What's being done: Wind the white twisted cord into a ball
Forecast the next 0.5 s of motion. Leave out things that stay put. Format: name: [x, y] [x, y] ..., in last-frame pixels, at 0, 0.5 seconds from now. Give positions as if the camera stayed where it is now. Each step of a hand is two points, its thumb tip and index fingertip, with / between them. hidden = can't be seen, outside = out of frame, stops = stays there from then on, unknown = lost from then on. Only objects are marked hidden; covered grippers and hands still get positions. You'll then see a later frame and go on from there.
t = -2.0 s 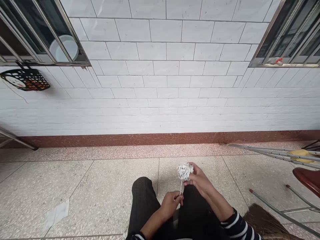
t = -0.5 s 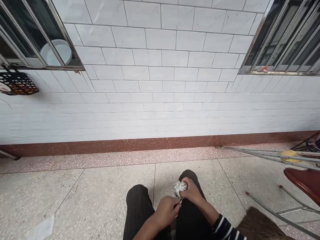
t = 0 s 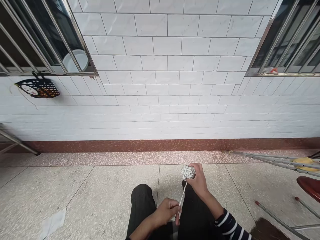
ball of white twisted cord: [188, 173] [176, 200]
left hand: [184, 208]/[180, 217] [169, 187]/[166, 196]
right hand: [190, 179]/[188, 168] [182, 207]/[174, 193]

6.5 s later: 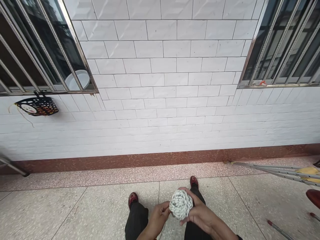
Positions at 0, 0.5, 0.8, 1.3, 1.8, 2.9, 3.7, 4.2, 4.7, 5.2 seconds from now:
ball of white twisted cord: [181, 204] [184, 184] [181, 214] [188, 185] [178, 224] [183, 210] [185, 209] [173, 174] [178, 211] [180, 201]
left hand: [175, 206]/[175, 216] [185, 219]/[185, 227] [177, 223]/[173, 237] [180, 228]/outside [168, 202]/[165, 217] [181, 230]/outside outside [170, 209]/[167, 222] [172, 217]/[172, 222] [175, 213]/[177, 220]
right hand: [185, 221]/[178, 191] [183, 193]/[184, 179] [183, 225]/[180, 206] [192, 191]/[187, 177] [182, 239]/[174, 212] [185, 219]/[183, 201] [186, 218]/[185, 200] [174, 183]/[172, 168] [181, 222]/[175, 204] [180, 211]/[178, 194]

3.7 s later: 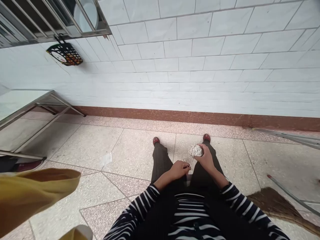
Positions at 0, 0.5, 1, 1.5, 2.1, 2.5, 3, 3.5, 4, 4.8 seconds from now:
ball of white twisted cord: [196, 151] [190, 125] [190, 151] [193, 145] [197, 147] [198, 139] [196, 138] [192, 144] [198, 123] [193, 129]
left hand: [190, 169]/[188, 175] [185, 148]/[182, 155] [186, 153]/[185, 156] [188, 151]/[189, 156] [188, 160]/[183, 166] [188, 161]/[190, 156] [193, 161]/[190, 169] [188, 136]/[190, 137] [193, 144]/[191, 152] [191, 140]/[192, 146]
right hand: [196, 156]/[197, 146] [190, 132]/[190, 121] [192, 158]/[188, 147] [194, 151]/[193, 140] [196, 151]/[198, 142] [196, 145]/[198, 135] [196, 143]/[199, 133] [193, 151]/[189, 139] [197, 128]/[202, 119] [191, 133]/[194, 124]

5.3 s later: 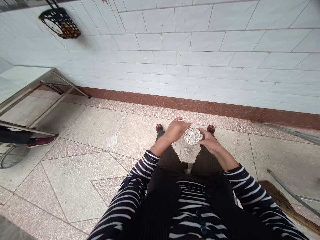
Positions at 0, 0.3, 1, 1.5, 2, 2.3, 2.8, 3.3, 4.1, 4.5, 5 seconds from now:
ball of white twisted cord: [193, 136] [197, 134] [195, 137] [200, 131] [201, 132] [202, 121] [210, 108] [194, 134] [208, 115] [203, 117] [199, 123]
left hand: [190, 126]/[191, 129] [191, 132]/[194, 133] [193, 132]/[194, 135] [192, 119]/[196, 117] [183, 117]/[186, 117] [199, 127]/[200, 117] [191, 133]/[190, 140] [189, 122]/[192, 124] [182, 139]/[185, 141] [196, 134]/[195, 140] [192, 128]/[193, 132]
right hand: [193, 142]/[193, 132] [198, 142]/[195, 122] [196, 142]/[192, 131] [203, 138]/[198, 122] [205, 138]/[200, 120] [204, 124]/[202, 117] [209, 114]/[213, 103] [197, 139]/[193, 129] [210, 119]/[208, 105] [203, 123]/[204, 111] [195, 129]/[200, 118]

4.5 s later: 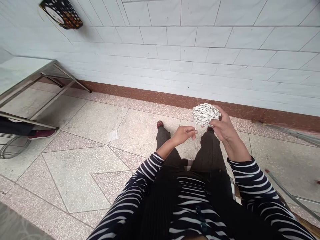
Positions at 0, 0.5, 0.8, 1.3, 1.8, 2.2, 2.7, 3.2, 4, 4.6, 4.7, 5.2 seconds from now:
ball of white twisted cord: [206, 114] [201, 120] [198, 131] [209, 115] [221, 103] [238, 99] [210, 107] [196, 130] [195, 128] [205, 123] [206, 118] [196, 129]
left hand: [198, 131]/[196, 137] [194, 125]/[194, 129] [192, 119]/[194, 120] [193, 134]/[195, 136] [192, 142]/[193, 140] [181, 138]/[182, 138] [199, 136]/[198, 142] [191, 119]/[194, 119] [192, 123]/[194, 126] [189, 123]/[189, 127] [190, 128]/[191, 132] [188, 123]/[193, 124]
right hand: [205, 120]/[207, 108] [196, 126]/[201, 116] [202, 136]/[197, 122] [211, 120]/[209, 104] [222, 108]/[222, 98] [240, 107]/[240, 89] [208, 113]/[215, 99] [200, 137]/[195, 125] [196, 134]/[194, 122] [207, 134]/[205, 114] [208, 130]/[209, 110] [197, 136]/[195, 125]

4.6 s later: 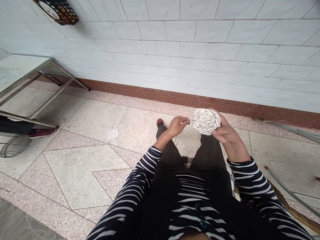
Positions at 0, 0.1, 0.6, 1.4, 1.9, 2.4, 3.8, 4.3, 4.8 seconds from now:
ball of white twisted cord: [206, 121] [207, 115] [196, 127] [214, 110] [204, 110] [206, 105] [199, 125] [203, 128] [204, 126]
left hand: [189, 121]/[190, 125] [191, 126]/[191, 130] [188, 121]/[193, 122] [187, 130]/[189, 128] [193, 121]/[196, 126] [192, 130]/[190, 136] [194, 123]/[194, 125] [188, 115]/[191, 113] [193, 123]/[195, 123]
right hand: [208, 131]/[205, 112] [208, 128]/[209, 107] [198, 134]/[196, 122] [215, 122]/[214, 100] [205, 120]/[205, 103] [204, 114]/[209, 99] [203, 131]/[198, 122] [212, 133]/[203, 122] [211, 135]/[202, 119]

